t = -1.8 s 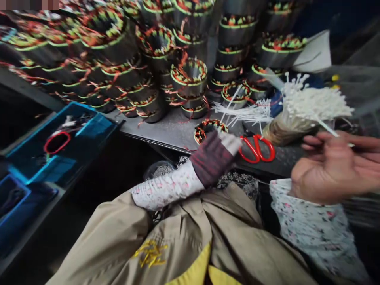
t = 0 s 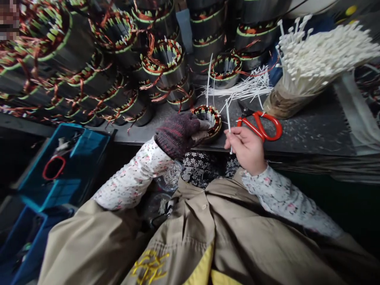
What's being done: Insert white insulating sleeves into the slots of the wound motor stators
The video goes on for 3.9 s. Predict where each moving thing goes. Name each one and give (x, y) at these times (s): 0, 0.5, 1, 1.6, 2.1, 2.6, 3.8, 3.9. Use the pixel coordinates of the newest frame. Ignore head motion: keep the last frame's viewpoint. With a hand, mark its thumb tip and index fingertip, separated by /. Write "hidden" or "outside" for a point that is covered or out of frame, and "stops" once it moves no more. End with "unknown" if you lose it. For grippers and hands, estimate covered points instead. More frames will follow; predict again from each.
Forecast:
white plastic tie strip: (229, 127) (208, 119) (237, 133) (221, 139) (225, 143) (215, 134) (209, 124) (200, 121)
left hand: (205, 133)/(208, 128) (200, 137)/(203, 133) (214, 137)/(210, 131) (213, 136)/(212, 117) (211, 130)/(212, 120) (211, 132)/(215, 127) (218, 139)/(212, 138) (216, 138)/(212, 135)
right hand: (226, 133)/(223, 134) (211, 128)/(211, 130) (228, 133)/(231, 132) (220, 139)/(224, 148) (214, 129)/(219, 132) (217, 133)/(216, 139) (213, 98)/(221, 115) (204, 106)/(210, 119)

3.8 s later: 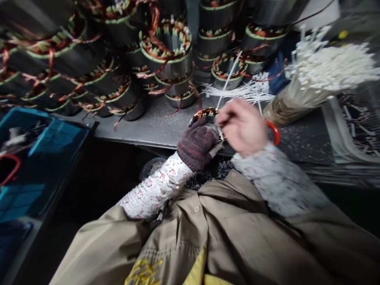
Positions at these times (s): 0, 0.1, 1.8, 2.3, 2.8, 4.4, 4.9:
wound motor stator: (207, 127) (204, 127) (207, 127) (190, 86) (165, 25) (160, 24) (160, 24)
wound motor stator: (229, 71) (229, 71) (229, 71) (229, 71) (229, 71) (223, 73) (224, 90)
red-handled scissors: (271, 131) (271, 131) (252, 153) (247, 134) (251, 133) (250, 134) (255, 130)
white plastic tie strip: (218, 129) (209, 125) (213, 103) hidden hidden hidden hidden
left hand: (221, 144)/(214, 142) (219, 143)/(215, 140) (218, 152)/(212, 136) unknown
right hand: (229, 101)/(233, 120) (218, 108)/(219, 123) (245, 147)/(238, 137) (245, 137)/(244, 129) (246, 136)/(244, 130) (328, 122)/(332, 126) (253, 139)/(249, 141)

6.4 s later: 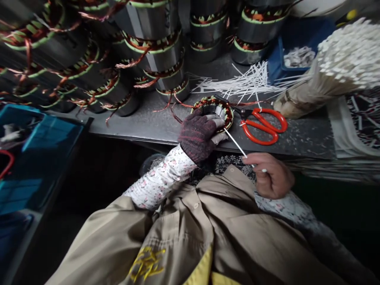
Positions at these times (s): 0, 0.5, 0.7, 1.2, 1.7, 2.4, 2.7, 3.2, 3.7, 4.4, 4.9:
wound motor stator: (214, 116) (213, 116) (213, 116) (212, 117) (211, 117) (210, 117) (210, 117) (210, 116) (221, 120) (225, 119) (216, 117)
white plastic tie strip: (240, 148) (231, 135) (233, 130) (230, 130) (226, 131) (225, 133) (226, 133) (227, 136) (241, 112) (254, 105) hidden
right hand: (252, 172)/(250, 173) (237, 133)/(233, 135) (239, 128)/(230, 133) (230, 130)/(232, 137) (226, 130)/(228, 139) (228, 133)/(228, 139) (225, 131)/(228, 137) (246, 138)/(246, 153) (225, 129)/(228, 125) (331, 88)/(336, 88) (262, 163)/(255, 163)

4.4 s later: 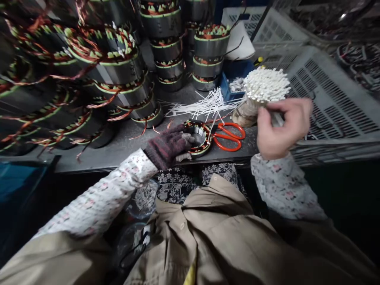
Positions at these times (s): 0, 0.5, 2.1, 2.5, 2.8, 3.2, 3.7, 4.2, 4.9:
wound motor stator: (195, 138) (188, 137) (187, 137) (186, 137) (185, 137) (192, 139) (200, 137) (199, 139) (192, 138)
white plastic tie strip: hidden (232, 125) (201, 150) (197, 150) (197, 145) (197, 137) (213, 121) hidden hidden
left hand: (193, 158)/(197, 148) (203, 153)/(197, 146) (198, 147)/(200, 141) (198, 149)/(202, 143) (199, 149)/(197, 144) (210, 152)/(207, 149) (189, 153)/(193, 148) (200, 158)/(196, 154) (205, 154)/(197, 150)
right hand: (255, 110)/(257, 109) (229, 169)/(225, 170) (204, 148)/(205, 156) (200, 151)/(207, 162) unknown

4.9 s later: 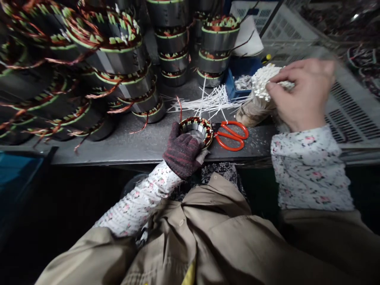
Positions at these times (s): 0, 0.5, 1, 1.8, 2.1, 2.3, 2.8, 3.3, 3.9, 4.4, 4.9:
white plastic tie strip: hidden (260, 127) (211, 169) (222, 168) (219, 165) (213, 161) (208, 148) (211, 149) (214, 148) (189, 125) hidden
left hand: (207, 152)/(200, 147) (213, 158)/(202, 146) (211, 147)/(200, 148) (205, 151)/(206, 134) (206, 152)/(202, 126) (205, 146)/(208, 140) (205, 146)/(207, 143) (204, 147)/(208, 142) (207, 151)/(202, 148) (208, 154)/(199, 153) (209, 161)/(200, 144)
right hand: (268, 83)/(278, 79) (272, 144)/(262, 139) (206, 167)/(206, 160) (207, 153)/(214, 163) (204, 153)/(213, 151) (208, 147)/(211, 149) (210, 148)/(212, 158) (209, 148)/(214, 158) (224, 153)/(218, 161) (214, 122)/(213, 134) unknown

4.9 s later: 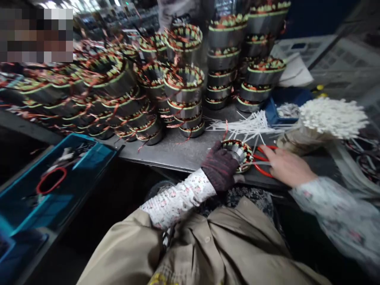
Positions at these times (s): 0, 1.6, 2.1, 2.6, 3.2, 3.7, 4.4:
wound motor stator: (236, 157) (229, 157) (215, 71) (203, 54) (192, 39) stops
red-handled scissors: hidden (256, 159) (262, 156) (262, 152) stops
left hand: (243, 181)/(234, 163) (235, 184)/(226, 166) (223, 92)/(222, 80) unknown

